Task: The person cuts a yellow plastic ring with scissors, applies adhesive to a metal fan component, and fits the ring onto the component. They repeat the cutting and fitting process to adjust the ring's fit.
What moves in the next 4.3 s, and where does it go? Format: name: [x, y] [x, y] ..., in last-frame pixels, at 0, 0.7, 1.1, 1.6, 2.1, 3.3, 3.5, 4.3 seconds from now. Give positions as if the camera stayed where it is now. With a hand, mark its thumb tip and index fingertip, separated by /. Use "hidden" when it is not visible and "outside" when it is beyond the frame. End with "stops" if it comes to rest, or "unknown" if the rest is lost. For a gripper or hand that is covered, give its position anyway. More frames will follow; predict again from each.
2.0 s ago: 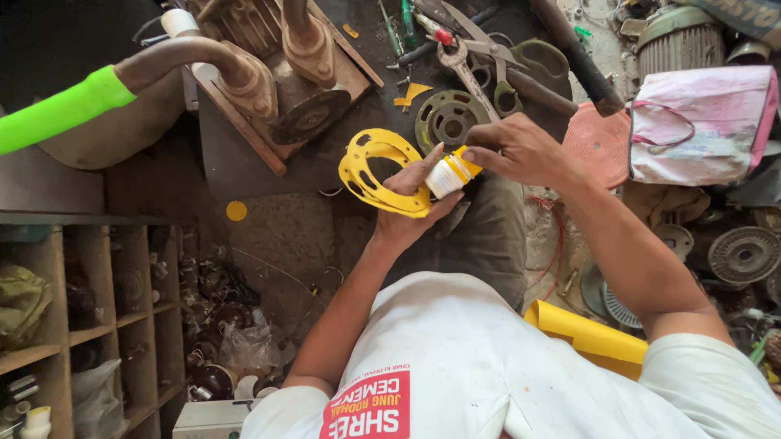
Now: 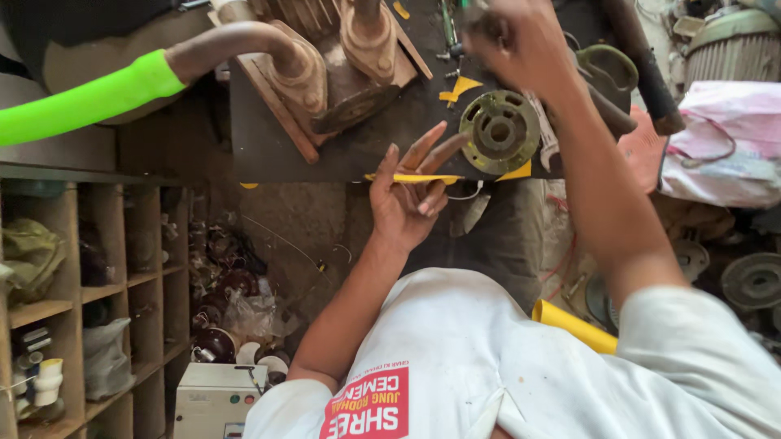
yellow plastic ring: [412, 178] [449, 175] [458, 176] [459, 199] [457, 201] [509, 123] [499, 127] [489, 130]
yellow plastic ring: [412, 179] [443, 177] [455, 178] [458, 200] [445, 199] [419, 189] stops
left hand: [390, 145]/[443, 125] [460, 199]/[471, 174] [420, 190]/[396, 147] [432, 193]/[429, 158] [422, 186]/[436, 166] [389, 170]/[402, 146] [385, 171]/[398, 148] [390, 167]/[405, 145]
right hand: [473, 68]/[480, 60] [482, 169]/[485, 155] [499, 171]/[499, 151] [482, 181]/[488, 158] [490, 183]/[489, 169] [517, 167]/[524, 153] [506, 170]/[511, 158] [510, 174]/[517, 166]

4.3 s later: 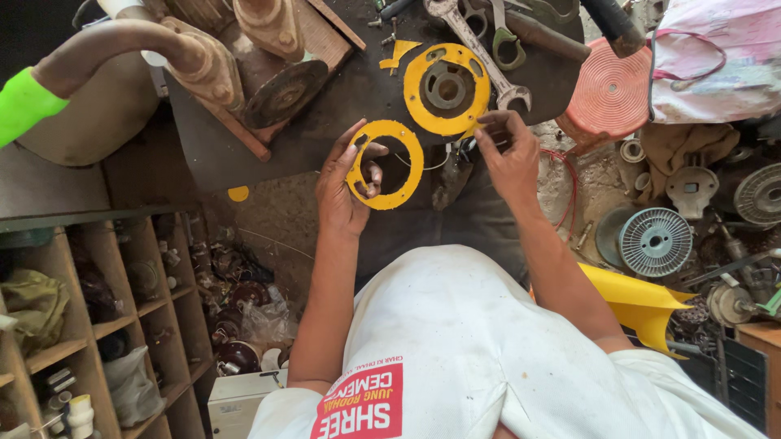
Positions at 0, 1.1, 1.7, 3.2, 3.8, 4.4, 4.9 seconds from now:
yellow plastic ring: [383, 165] [375, 165] [374, 167] [379, 165] [379, 165] [405, 152] [445, 114]
left hand: [349, 146]/[361, 122] [340, 148]/[351, 125] [339, 149]/[350, 127] [342, 148]/[354, 125] [344, 149]/[355, 125] [365, 130]/[382, 105] [408, 130]/[400, 100]
right hand: [477, 130]/[483, 121] [452, 141]/[455, 112] [445, 147]/[444, 119] [463, 137]/[453, 101] [466, 143]/[449, 116] [454, 138]/[450, 110] [493, 105]/[494, 85]

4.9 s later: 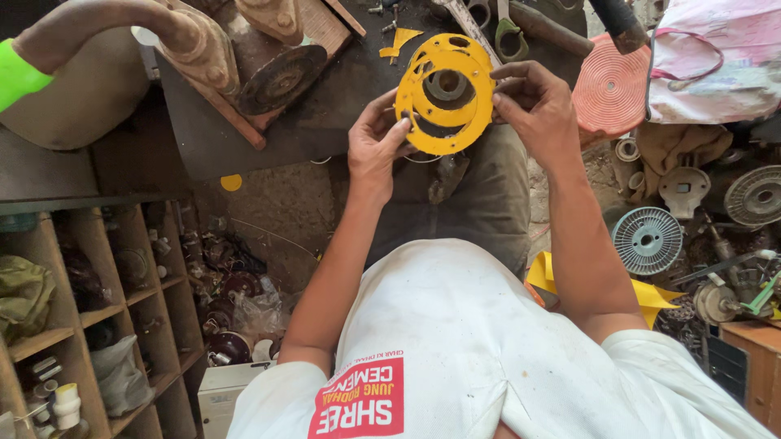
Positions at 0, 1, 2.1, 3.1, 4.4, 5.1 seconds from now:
yellow plastic ring: [444, 105] [480, 71] [457, 71] [455, 75] [449, 79] [448, 80]
left hand: [407, 121]/[399, 90] [410, 101]/[386, 61] [405, 89]/[385, 53] [411, 88]/[389, 45] [412, 88]/[388, 42] [414, 94]/[388, 45]
right hand: [493, 97]/[495, 76] [525, 86]/[522, 67] [503, 77]/[497, 59] [491, 92]/[492, 76] [453, 52]/[446, 36] [447, 54]/[442, 45]

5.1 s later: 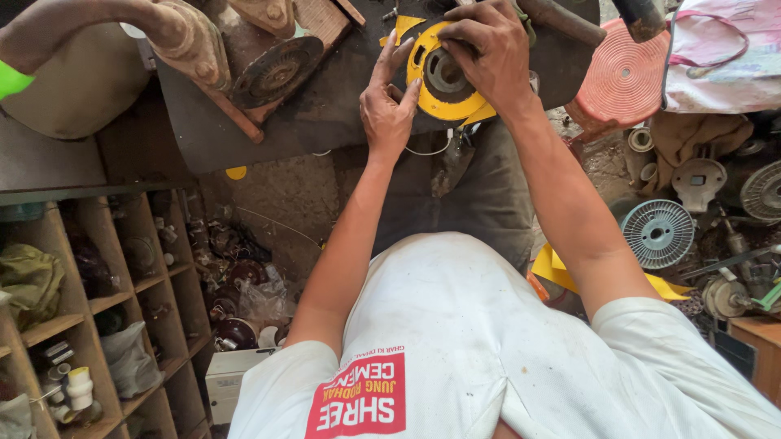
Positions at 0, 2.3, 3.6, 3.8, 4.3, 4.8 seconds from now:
yellow plastic ring: [449, 73] [451, 64] [442, 118] [445, 109] [441, 120] [443, 128]
yellow plastic ring: [449, 71] outside outside outside hidden hidden
green-handled scissors: [513, 8] [513, 8] [538, 179] [538, 161] [526, 181] [534, 192]
left hand: [417, 84]/[390, 32] [415, 76]/[373, 25] [402, 95]/[362, 33] [399, 95]/[363, 35] [419, 91]/[388, 17] [450, 100]/[429, 6]
right hand: [450, 42]/[446, 32] [530, 0]/outside [579, 212]/[515, 188] [572, 194]/[516, 165] [542, 220]/[512, 176] [563, 224]/[514, 183]

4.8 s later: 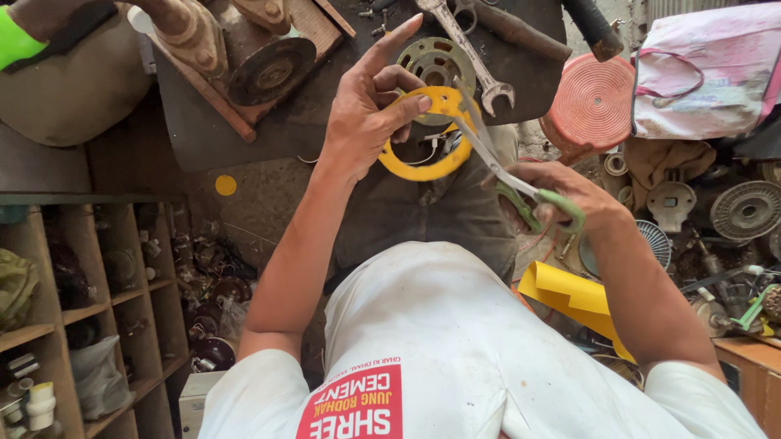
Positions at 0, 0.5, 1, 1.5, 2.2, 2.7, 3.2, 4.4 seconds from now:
green-handled scissors: [505, 177] [500, 154] [500, 155] [499, 167] [500, 149] [497, 153] [500, 153] [505, 170]
left hand: [432, 106]/[412, 22] [431, 99]/[407, 11] [431, 96]/[406, 12] [425, 104]/[407, 22] [427, 98]/[402, 10] [423, 97]/[398, 9] [429, 100]/[407, 14] [443, 117]/[424, 33]
right hand: [540, 225]/[494, 190] [533, 203]/[488, 165] [534, 203]/[490, 163] [527, 220]/[489, 176] [532, 201]/[490, 160] [527, 214]/[493, 166] [522, 219]/[501, 165] [522, 227]/[504, 176]

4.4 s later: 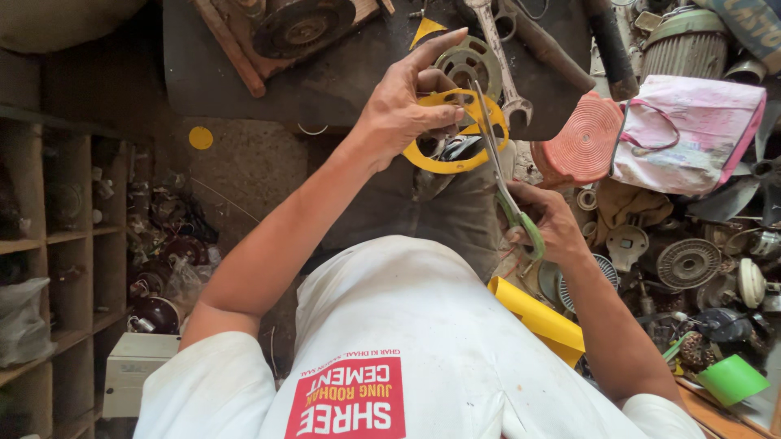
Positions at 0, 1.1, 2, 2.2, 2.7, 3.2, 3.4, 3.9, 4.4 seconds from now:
left hand: [463, 118]/[462, 29] [467, 112]/[452, 18] [468, 107]/[462, 5] [468, 106]/[465, 6] [467, 111]/[469, 15] [464, 116]/[456, 28] [463, 118]/[452, 25] [464, 115]/[435, 14] [463, 119]/[446, 26]
right hand: [509, 240]/[498, 188] [509, 232]/[497, 179] [509, 232]/[498, 179] [512, 232]/[496, 181] [504, 238]/[493, 187] [495, 234]/[487, 184] [496, 236]/[487, 183] [496, 225]/[489, 176] [495, 229]/[489, 183]

